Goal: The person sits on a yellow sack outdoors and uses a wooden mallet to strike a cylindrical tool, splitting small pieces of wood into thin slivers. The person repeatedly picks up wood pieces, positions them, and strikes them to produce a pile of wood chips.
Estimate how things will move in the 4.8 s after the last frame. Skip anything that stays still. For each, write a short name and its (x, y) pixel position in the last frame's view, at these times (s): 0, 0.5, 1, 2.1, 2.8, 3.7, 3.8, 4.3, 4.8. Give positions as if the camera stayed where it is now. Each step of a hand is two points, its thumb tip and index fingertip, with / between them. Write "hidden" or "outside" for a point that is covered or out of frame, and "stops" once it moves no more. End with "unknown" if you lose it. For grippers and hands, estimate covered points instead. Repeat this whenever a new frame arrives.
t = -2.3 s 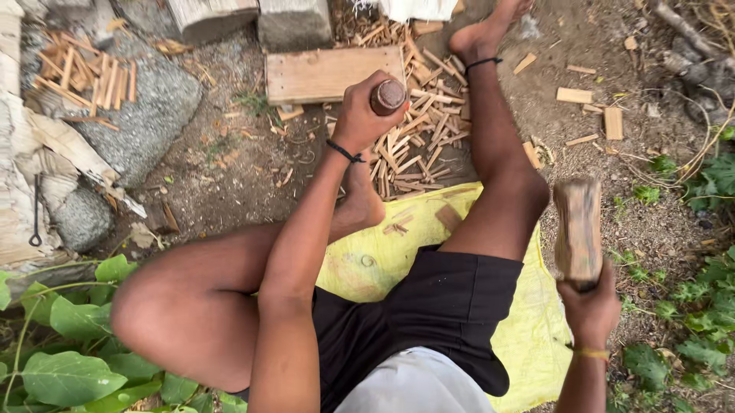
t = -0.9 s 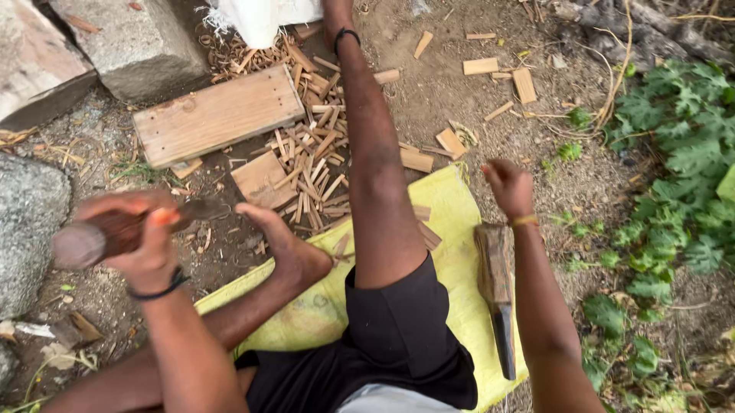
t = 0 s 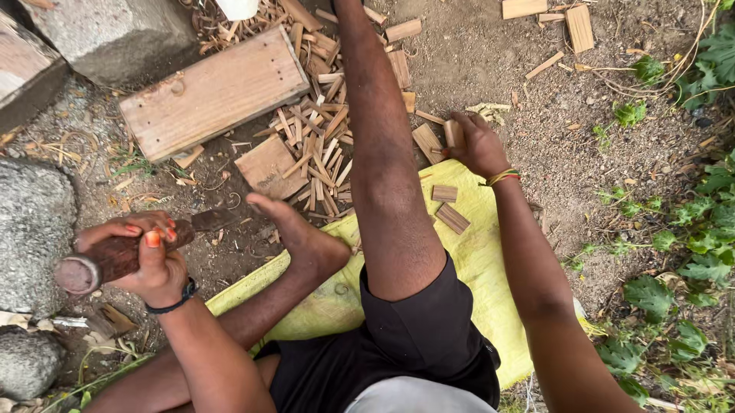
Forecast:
wooden-handled chisel: (144, 248) (127, 294) outside (114, 303) (110, 291) (201, 226) (214, 216) (220, 236) (125, 216)
wooden mallet: (510, 285) (510, 285) (510, 285) (510, 285) (510, 285) (510, 285) (510, 285) (510, 285) (521, 297)
small flat wood piece: (454, 134) (494, 148) (409, 218) (292, 154) (264, 191) hidden hidden hidden hidden
left hand: (150, 235)/(125, 237) (148, 275)/(118, 270) (127, 364)/(71, 382) (152, 279)/(118, 284) (148, 261)/(121, 267) (239, 221)/(213, 210) (249, 212)/(223, 201) (269, 244)/(244, 217) (144, 175)/(133, 173)
right hand: (444, 154)/(454, 113) (487, 156)/(486, 141) (416, 223)/(416, 210) (304, 161)/(318, 158) (279, 189)/(275, 178) (419, 165)/(419, 156) (469, 174)/(470, 170) (530, 215)/(539, 216) (508, 295)/(543, 282)

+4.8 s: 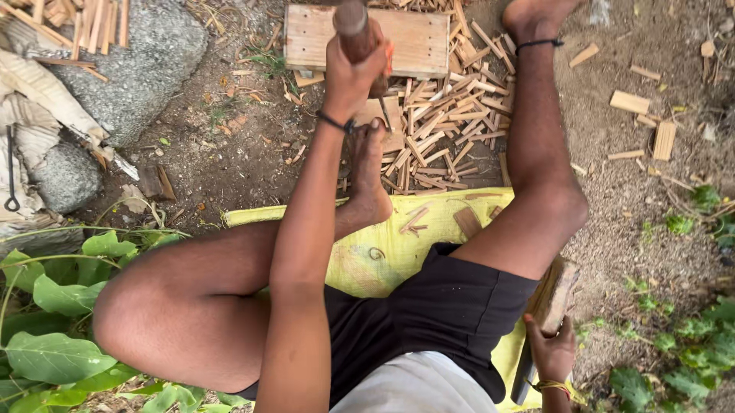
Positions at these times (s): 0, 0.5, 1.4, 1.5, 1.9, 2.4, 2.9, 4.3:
wooden-handled chisel: (363, 48) (399, 64) (430, 80) (424, 84) (421, 88) (417, 91) (414, 94) (397, 51)
wooden mallet: (549, 312) (516, 308) (614, 207) (625, 186) (495, 103) (492, 103) (520, 64) (475, 89)
left hand: (410, 21)/(399, 16) (445, 78)/(432, 33) (450, 107)/(447, 65) (447, 104)/(445, 60) (446, 108)/(439, 62) (441, 120)/(438, 69) (432, 120)/(432, 89) (427, 81)/(421, 49)
right hand: (524, 314)/(556, 317) (534, 317)/(557, 317) (705, 163)/(684, 182) (709, 143)/(688, 157) (558, 113)/(626, 62) (571, 109)/(607, 52) (560, 104)/(640, 43) (516, 138)/(575, 94)

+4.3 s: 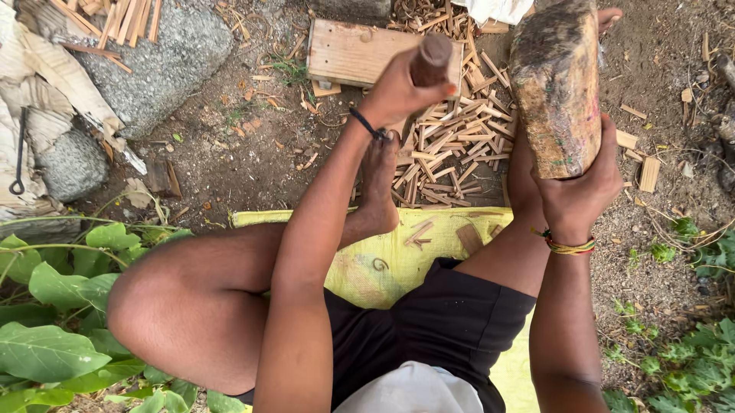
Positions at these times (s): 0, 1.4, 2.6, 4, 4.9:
wooden-handled chisel: (427, 67) hidden (383, 102) (384, 116) (428, 120)
wooden mallet: (557, 98) (525, 108) (492, 156) (496, 155) (481, 156)
left hand: (455, 96)/(449, 67) (432, 130)/(427, 96) (422, 99)/(407, 90) (417, 107)/(406, 92) (455, 138)/(444, 111)
right hand: (536, 156)/(596, 118) (528, 140)/(580, 85) (480, 191)/(518, 148) (405, 140)/(409, 127) (463, 188)/(499, 150)

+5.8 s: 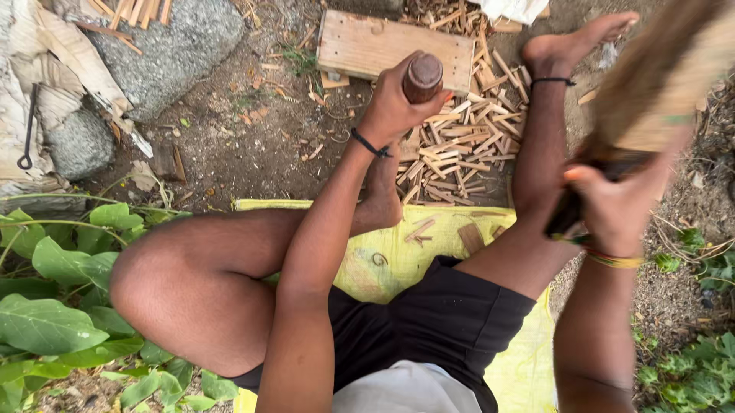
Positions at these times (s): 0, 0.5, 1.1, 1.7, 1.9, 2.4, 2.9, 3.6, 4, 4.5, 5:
wooden-handled chisel: (420, 81) hidden hidden (431, 108) (449, 118) (428, 96) hidden hidden (394, 80) (397, 65) (509, 110)
wooden mallet: (643, 103) (508, 105) (526, 108) (573, 104) (575, 105) (544, 91) (500, 109) (490, 144) (551, 126) (630, 291) (555, 309)
left hand: (449, 100)/(437, 79) (431, 111)/(421, 69) (428, 127)/(416, 115) (462, 118)/(451, 98) (470, 131)/(462, 108) (446, 116)/(438, 85) (419, 125)/(417, 110) (399, 137)/(397, 118) (422, 96)/(408, 84) (432, 72)/(414, 56) (535, 123)/(532, 90)
right hand: (561, 172)/(656, 122) (549, 185)/(598, 98) (538, 196)/(584, 111) (554, 180)/(649, 118) (554, 176)/(652, 117) (555, 174)/(652, 86) (532, 193)/(584, 98) (534, 177)/(537, 105) (563, 212)/(623, 136) (581, 330)/(648, 324) (537, 330)/(574, 320)

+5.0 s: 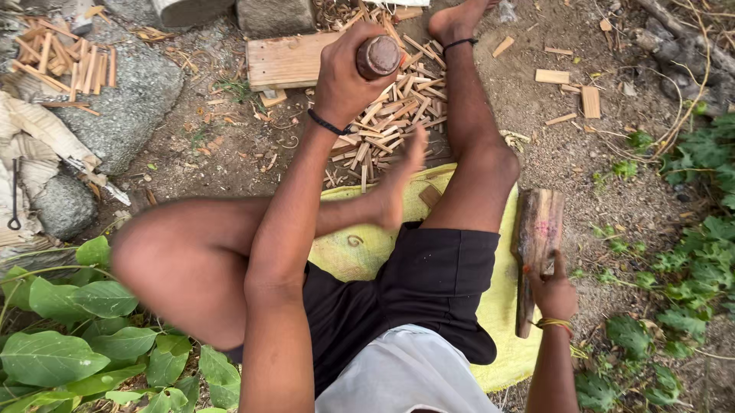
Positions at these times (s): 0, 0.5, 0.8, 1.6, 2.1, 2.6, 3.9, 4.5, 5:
wooden-handled chisel: (377, 60) (370, 135) (302, 232) (319, 255) (314, 258) (314, 264) hidden (339, 218) (330, 260)
wooden mallet: (537, 247) (535, 219) stops
left hand: (405, 64)/(384, 36) (378, 147)/(368, 118) (329, 236)/(316, 222) (344, 251)/(339, 251) (339, 252)/(335, 251) (334, 263)/(332, 261) (415, 181)/(414, 152) (419, 193)/(418, 174) (350, 260)/(347, 257)
right hand: (525, 270)/(558, 252) (450, 173)/(455, 166) (363, 134)/(369, 125) (303, 166)/(304, 164) (387, 142)/(375, 131) (398, 98)/(402, 84) (427, 16)/outside (411, 52)/(410, 32) (428, 104)/(432, 85)

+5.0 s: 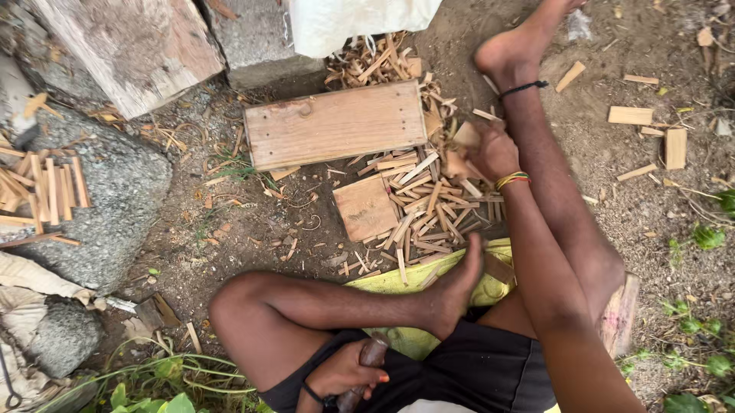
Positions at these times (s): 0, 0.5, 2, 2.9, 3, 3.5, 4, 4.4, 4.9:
wooden-handled chisel: (362, 374) (318, 402) (193, 280) (262, 183) (274, 188) (309, 189) (380, 204) (373, 150) (435, 224)
wooden mallet: (618, 318) (618, 318) (618, 318) (618, 318) (618, 318) (618, 318) (618, 318) (588, 329) (588, 326)
small pale wood block: (466, 134) (515, 185) (358, 183) (359, 186) (362, 190) hidden hidden hidden hidden
left hand: (386, 376)/(379, 364) (347, 412)/(339, 387) (231, 287)/(175, 258) (290, 195)/(248, 154) (310, 198)/(264, 157) (363, 191)/(335, 174) (427, 214)/(403, 187) (403, 171)/(394, 141) (454, 221)/(435, 200)
right hand: (465, 149)/(471, 122) (504, 190)/(510, 176) (369, 192)/(364, 179) (366, 195)/(362, 175) (386, 197)/(384, 171) (604, 273)/(617, 273) (603, 299)/(613, 299) (576, 324)/(599, 331) (546, 317)/(602, 318)

